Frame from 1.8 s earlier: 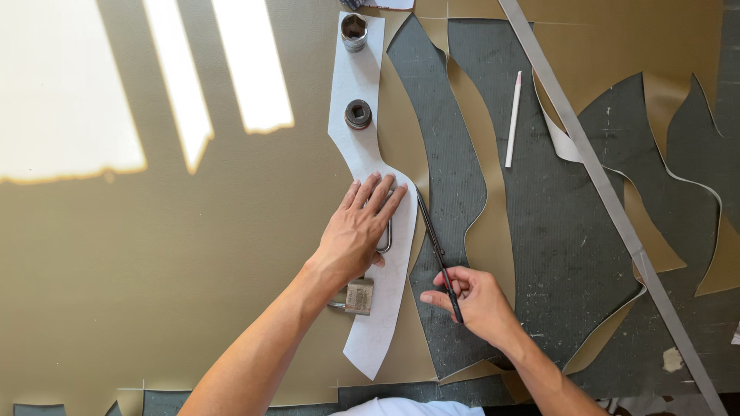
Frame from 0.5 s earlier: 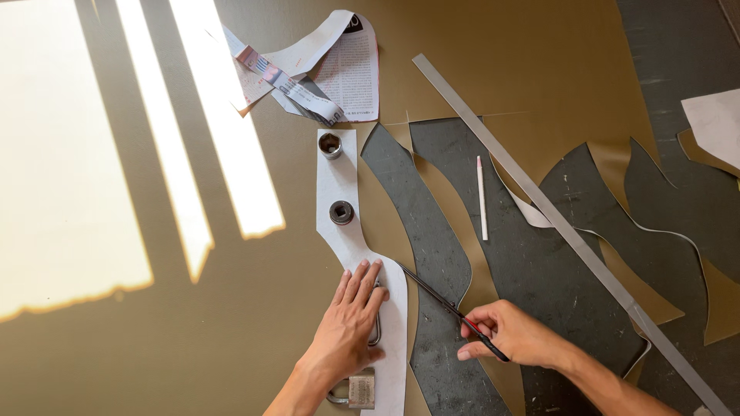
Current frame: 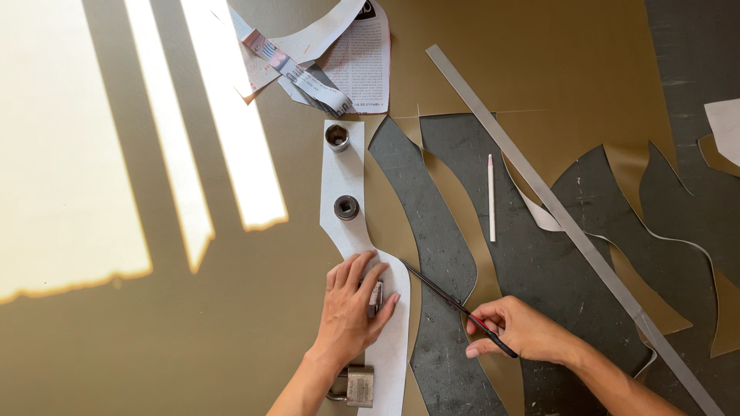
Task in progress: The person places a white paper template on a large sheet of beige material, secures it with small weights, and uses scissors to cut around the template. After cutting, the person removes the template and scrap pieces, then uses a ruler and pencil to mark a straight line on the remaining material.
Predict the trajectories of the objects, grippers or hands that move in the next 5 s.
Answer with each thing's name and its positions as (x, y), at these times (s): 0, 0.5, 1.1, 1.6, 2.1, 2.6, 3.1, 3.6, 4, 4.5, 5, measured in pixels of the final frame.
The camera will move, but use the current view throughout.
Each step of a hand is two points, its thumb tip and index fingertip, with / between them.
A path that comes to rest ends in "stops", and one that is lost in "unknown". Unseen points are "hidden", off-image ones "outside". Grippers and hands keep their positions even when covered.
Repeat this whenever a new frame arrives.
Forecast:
black scissors with red-trimmed handles: (460, 309) (459, 306) (455, 305) (463, 301) (458, 295) (455, 295) (445, 300) (433, 321) (432, 335) (413, 314) (404, 308)
left hand: (393, 295)/(383, 265) (389, 297)/(382, 267) (386, 301)/(382, 275) (386, 303)/(381, 277) (386, 305)/(379, 288) (384, 308)/(378, 292) (387, 307)/(378, 292) (367, 292)/(369, 273) (371, 256)/(375, 204) (371, 258)/(376, 214) (372, 258)/(372, 201)
right hand: (469, 356)/(477, 341) (469, 357)/(478, 340) (468, 356)/(474, 340) (479, 350)/(485, 332) (474, 343)/(476, 325) (470, 342)/(475, 323) (456, 349)/(460, 332) (427, 362)/(435, 348) (414, 365)/(426, 356) (395, 355)/(413, 349) (381, 340)/(396, 343)

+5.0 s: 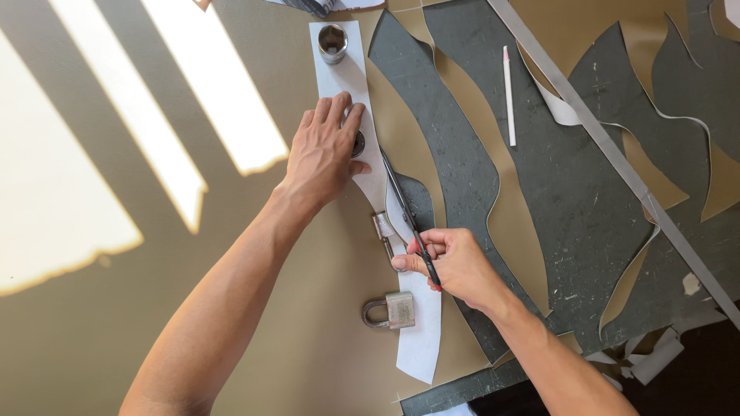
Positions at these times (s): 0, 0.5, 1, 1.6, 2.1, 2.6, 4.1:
black scissors with red-trimmed handles: (413, 225) (403, 212) (396, 196) (390, 188) (390, 175) (385, 162) (381, 130)
left hand: (365, 175)/(359, 105) (365, 175)/(357, 99) (371, 162)/(351, 87) (360, 60)/(347, 20) (361, 53)/(346, 21) (360, 49)/(343, 19) (359, 49)/(341, 17)
right hand: (394, 262)/(408, 262) (383, 249)/(395, 250) (377, 236)/(387, 239) (368, 228)/(381, 233) (364, 212)/(380, 219) (357, 196)/(373, 203) (355, 166)/(370, 172)

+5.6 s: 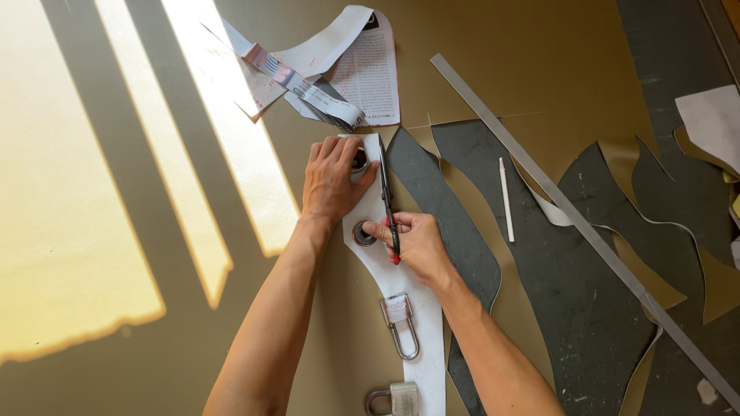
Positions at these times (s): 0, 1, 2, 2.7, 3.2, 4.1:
black scissors with red-trimmed handles: (388, 202) (433, 130) (420, 126) (404, 128) (410, 130) (423, 129)
left hand: (376, 163)/(362, 142) (370, 169)/(356, 154) (367, 164)/(352, 153) (366, 163)/(350, 155) (369, 166)/(351, 149) (373, 173)/(349, 146)
right hand: (367, 228)/(378, 234) (467, 154)/(454, 146) (454, 154)/(448, 143) (435, 159)/(431, 144) (445, 156)/(437, 148) (466, 154)/(449, 148)

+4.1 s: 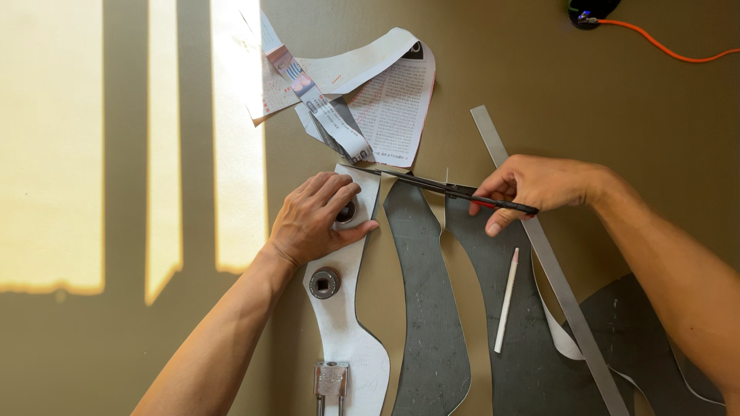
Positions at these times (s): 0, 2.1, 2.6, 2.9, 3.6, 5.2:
black scissors with red-trimmed handles: (451, 191) outside outside outside outside outside
padlock with long shackle: (332, 387) (332, 387) (332, 387) (332, 387) (332, 387) (402, 405)
curved beige scrap strips: (469, 314) (436, 399) outside outside hidden hidden
left hand: (375, 223)/(356, 188) outside/(453, 412) outside outside outside (402, 403)/(411, 360)
right hand: (490, 237)/(477, 219) outside outside outside outside outside

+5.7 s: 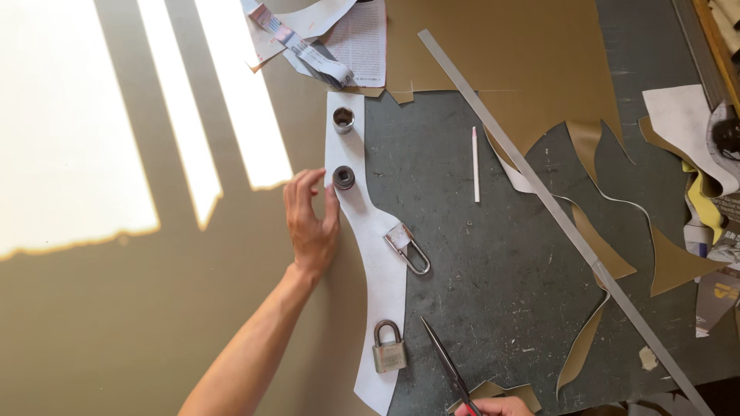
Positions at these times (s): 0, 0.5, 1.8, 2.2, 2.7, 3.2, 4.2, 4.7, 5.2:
left hand: (333, 191)/(325, 174) (339, 161)/(314, 133) outside/(376, 410) outside/(376, 411) outside/(377, 413) outside/(375, 415) outside/(367, 406) outside/(368, 405) (365, 400)/(380, 367)

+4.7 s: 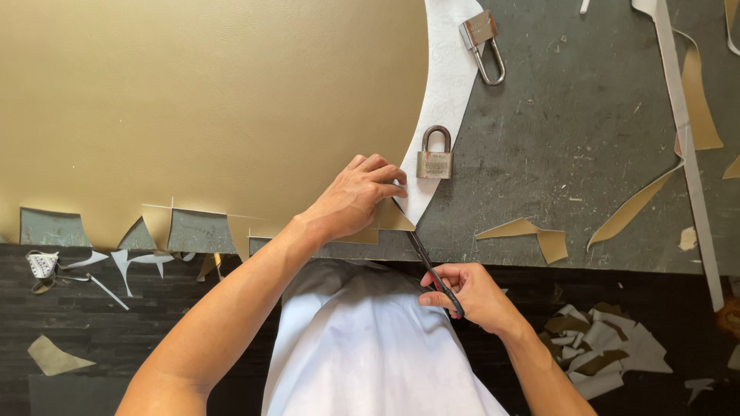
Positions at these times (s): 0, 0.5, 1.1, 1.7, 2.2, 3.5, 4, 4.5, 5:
black scissors with red-trimmed handles: (429, 266) (402, 270) (367, 269) (364, 272) (364, 274) (403, 202) (423, 188) (432, 173) (427, 157)
wide padlock with short shackle: (435, 157) (435, 157) (461, 146) (460, 151) (458, 164) (463, 148) hidden hidden hidden
left hand: (376, 204)/(402, 199) (400, 193)/(428, 164) (446, 203)/(464, 170) (446, 207)/(466, 173) (441, 217)/(464, 183) (453, 206)/(473, 167) (480, 157)/(485, 120) (483, 163)/(485, 136) (498, 156)/(480, 138)
right hand: (421, 303)/(425, 289) (388, 303)/(392, 292) (349, 268)/(349, 272) (339, 268)/(345, 276) (344, 265)/(349, 266) (379, 245)/(380, 250) (396, 229)/(400, 238) (417, 218)/(418, 216) (422, 195)/(441, 166)

